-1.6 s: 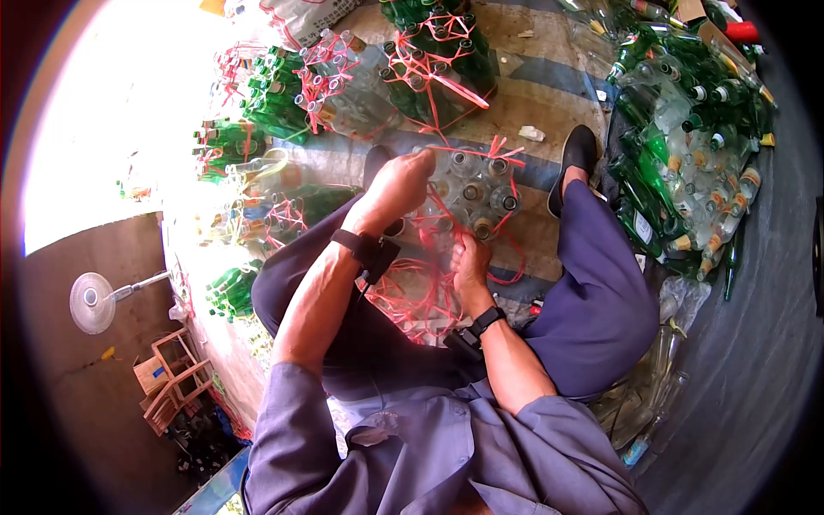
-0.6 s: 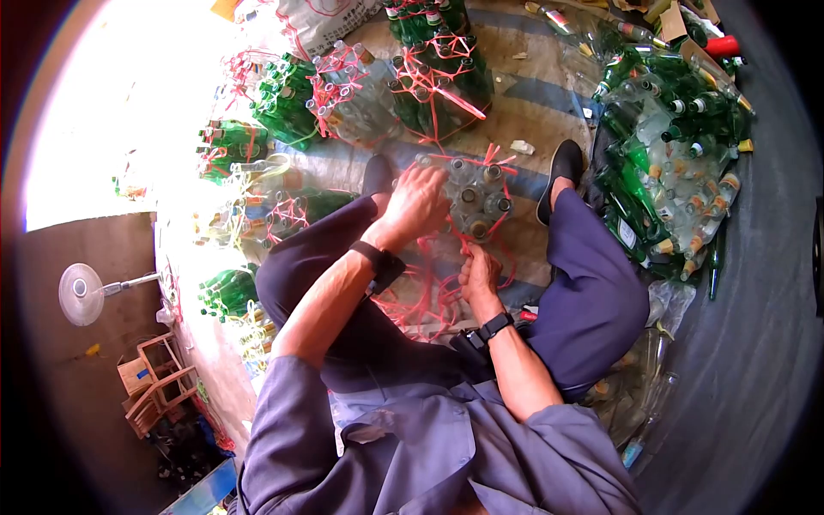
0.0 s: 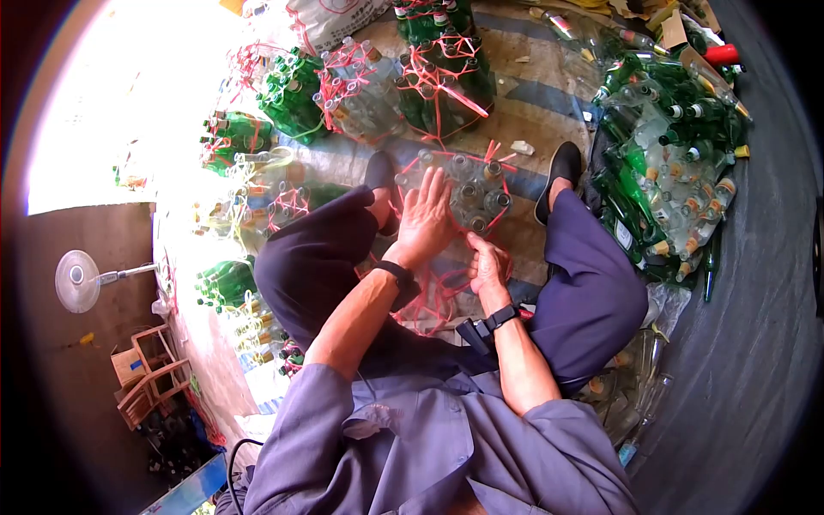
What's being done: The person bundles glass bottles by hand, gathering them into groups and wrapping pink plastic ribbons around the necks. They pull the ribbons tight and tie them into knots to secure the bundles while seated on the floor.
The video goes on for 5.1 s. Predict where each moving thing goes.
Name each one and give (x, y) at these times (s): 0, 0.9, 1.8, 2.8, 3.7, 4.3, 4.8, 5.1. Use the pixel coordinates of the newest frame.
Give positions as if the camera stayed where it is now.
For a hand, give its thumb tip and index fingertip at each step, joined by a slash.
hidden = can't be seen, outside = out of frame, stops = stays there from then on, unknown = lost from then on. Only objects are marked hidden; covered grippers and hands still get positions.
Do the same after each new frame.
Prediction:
pink plastic ribbon: (463, 234) (473, 246) (469, 258) (455, 235) (468, 236) stops
left hand: (450, 222)/(448, 176) (445, 218)/(449, 189) (464, 258)/(457, 251) (471, 268)/(466, 263) (450, 197)/(455, 188) (449, 199)/(455, 190) (457, 214)/(455, 192) (457, 233)/(455, 193)
right hand: (473, 230)/(478, 244) (480, 249)/(481, 260) (478, 261)/(477, 275) (460, 234)/(456, 234) (466, 235)/(462, 237) (469, 233)/(478, 249) stops

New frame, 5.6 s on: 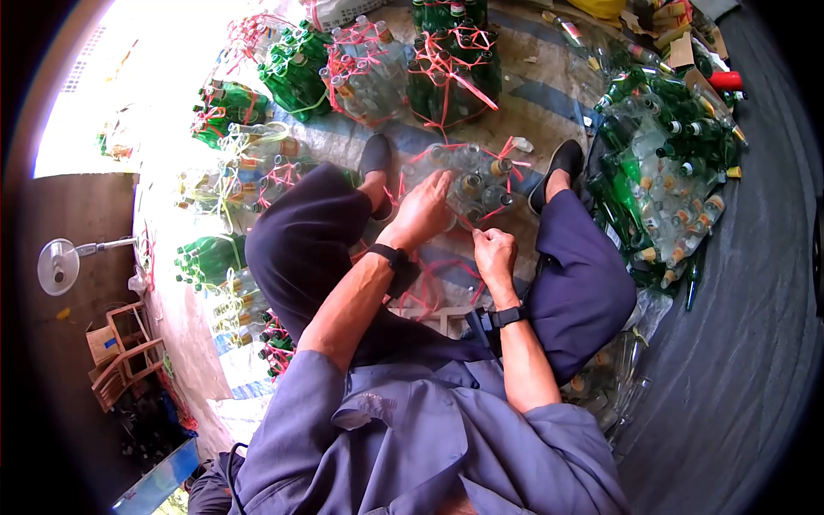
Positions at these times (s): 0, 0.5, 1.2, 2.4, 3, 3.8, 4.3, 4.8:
pink plastic ribbon: (463, 221) (466, 226) (462, 218) (492, 210) (491, 210) (480, 210) (477, 201) (477, 203)
left hand: (447, 206)/(451, 170) (442, 209)/(449, 170) (443, 215)/(443, 178) (480, 226)/(488, 196) (478, 219)/(495, 185) (463, 196)/(465, 193) (471, 167)/(469, 168) (475, 159)/(474, 158)
right hand: (475, 227)/(480, 241) (475, 229)/(478, 241) (480, 226)/(482, 230) (489, 203)/(489, 210) (483, 209)/(480, 209) (490, 204)/(490, 215) (486, 204)/(482, 219) (482, 209)/(481, 220)

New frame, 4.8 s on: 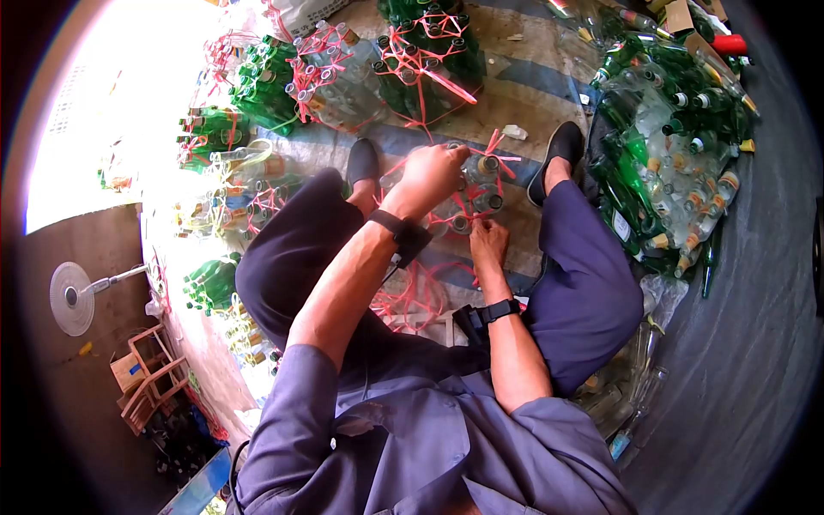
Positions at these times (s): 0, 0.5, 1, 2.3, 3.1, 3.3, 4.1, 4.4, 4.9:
pink plastic ribbon: (465, 209) (472, 221) (474, 229) (482, 227) (497, 184) (495, 177) (495, 181) (495, 182) (494, 188)
left hand: (456, 164)/(454, 162) (455, 202)/(470, 173) (471, 230)/(468, 178) (465, 225)/(466, 175) (468, 213)/(472, 176) (478, 208)/(486, 186) (483, 203)/(486, 193) (484, 204)/(481, 195) (480, 188)/(484, 180)
right hand: (473, 213)/(474, 223) (478, 223)/(474, 239) (483, 231)/(486, 247) (495, 225)/(503, 233) (510, 171)/(514, 174) (501, 169)/(512, 175) (497, 173)/(513, 178) (494, 177)/(510, 177) (497, 180)/(507, 176)

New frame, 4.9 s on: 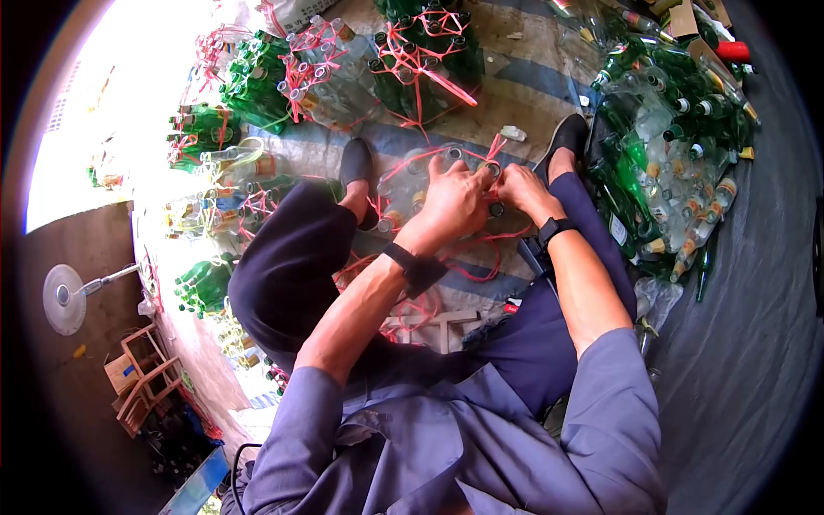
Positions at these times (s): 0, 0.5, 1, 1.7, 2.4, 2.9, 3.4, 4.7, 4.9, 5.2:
pink plastic ribbon: (493, 193) (476, 196) (478, 194) (486, 196) (506, 183) (511, 177) (495, 172) (485, 171) stops
left hand: (480, 195)/(483, 186) (447, 185)/(443, 182) (447, 192)/(442, 190) (462, 226)/(445, 182) (487, 239)/(510, 197) (481, 225)/(494, 192) (481, 224)/(485, 195) (474, 218)/(483, 193) (475, 202)/(478, 181) (479, 195)/(478, 186)
right hand: (496, 184)/(505, 180) (499, 179)/(507, 179) (502, 180)/(515, 183) (509, 192)/(519, 204) (517, 194)/(524, 209) (520, 177)/(531, 182) (510, 173)/(524, 173) (470, 156)/(479, 157) stops

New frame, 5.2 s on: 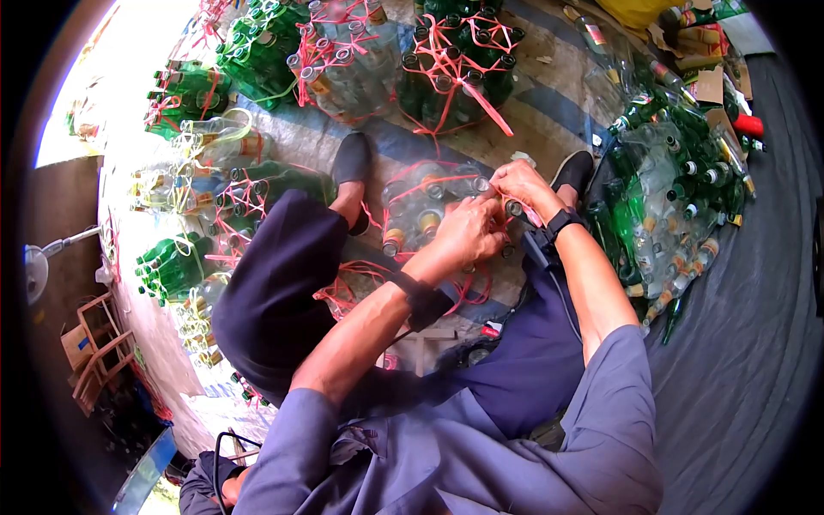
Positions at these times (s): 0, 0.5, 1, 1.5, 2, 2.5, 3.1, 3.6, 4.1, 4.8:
pink plastic ribbon: (500, 201) (500, 203) (501, 217) (496, 224) (492, 225) (497, 213) (508, 201) (509, 188) (488, 218) (473, 215)
left hand: (498, 233)/(497, 222) (503, 228)/(498, 219) (495, 230)/(487, 228) (471, 239)/(465, 237) (459, 225)/(455, 222) (486, 239)/(488, 212) (485, 223)/(512, 193) (484, 232)/(506, 202) (495, 228)/(500, 215) (441, 208)/(440, 207)
right hand: (491, 182)/(492, 185) (490, 184)/(492, 185) (494, 176)/(512, 186) (496, 175)/(512, 184) (499, 174)/(512, 182) (508, 148)/(516, 165) (495, 143)/(504, 156) (502, 137)/(507, 151) (493, 224)/(492, 220) (498, 222)/(507, 204)

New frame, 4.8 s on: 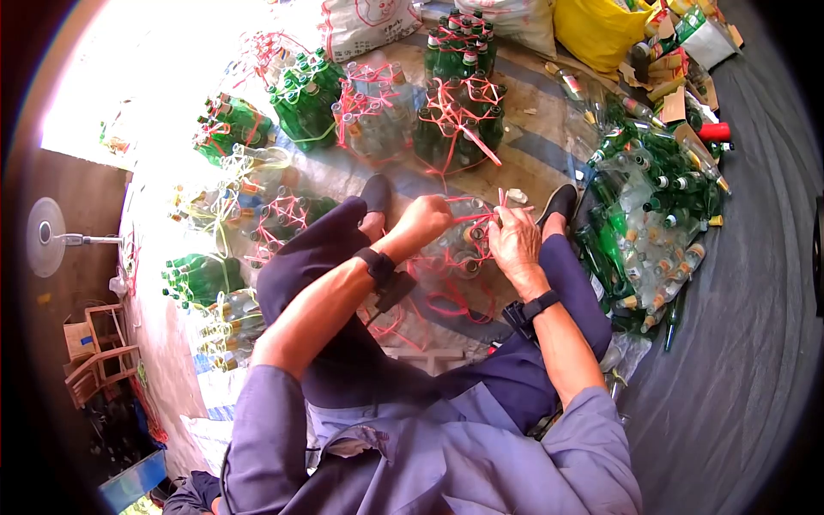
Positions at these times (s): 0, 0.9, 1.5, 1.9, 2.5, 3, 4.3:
pink plastic ribbon: (472, 219) (458, 201) (460, 204) (456, 203) (460, 202) (457, 205) (463, 209)
left hand: (448, 213)/(448, 214) (427, 174)/(430, 174) (445, 189)/(439, 185) (443, 194)/(439, 188) (445, 191)/(444, 189) (447, 192)/(447, 192) (451, 196)/(450, 194)
right hand: (492, 223)/(497, 209) (462, 230)/(463, 223) (457, 231)/(459, 205) (458, 221)/(460, 206) (451, 209)/(452, 209) (458, 201)/(456, 196) (478, 231)/(488, 220)

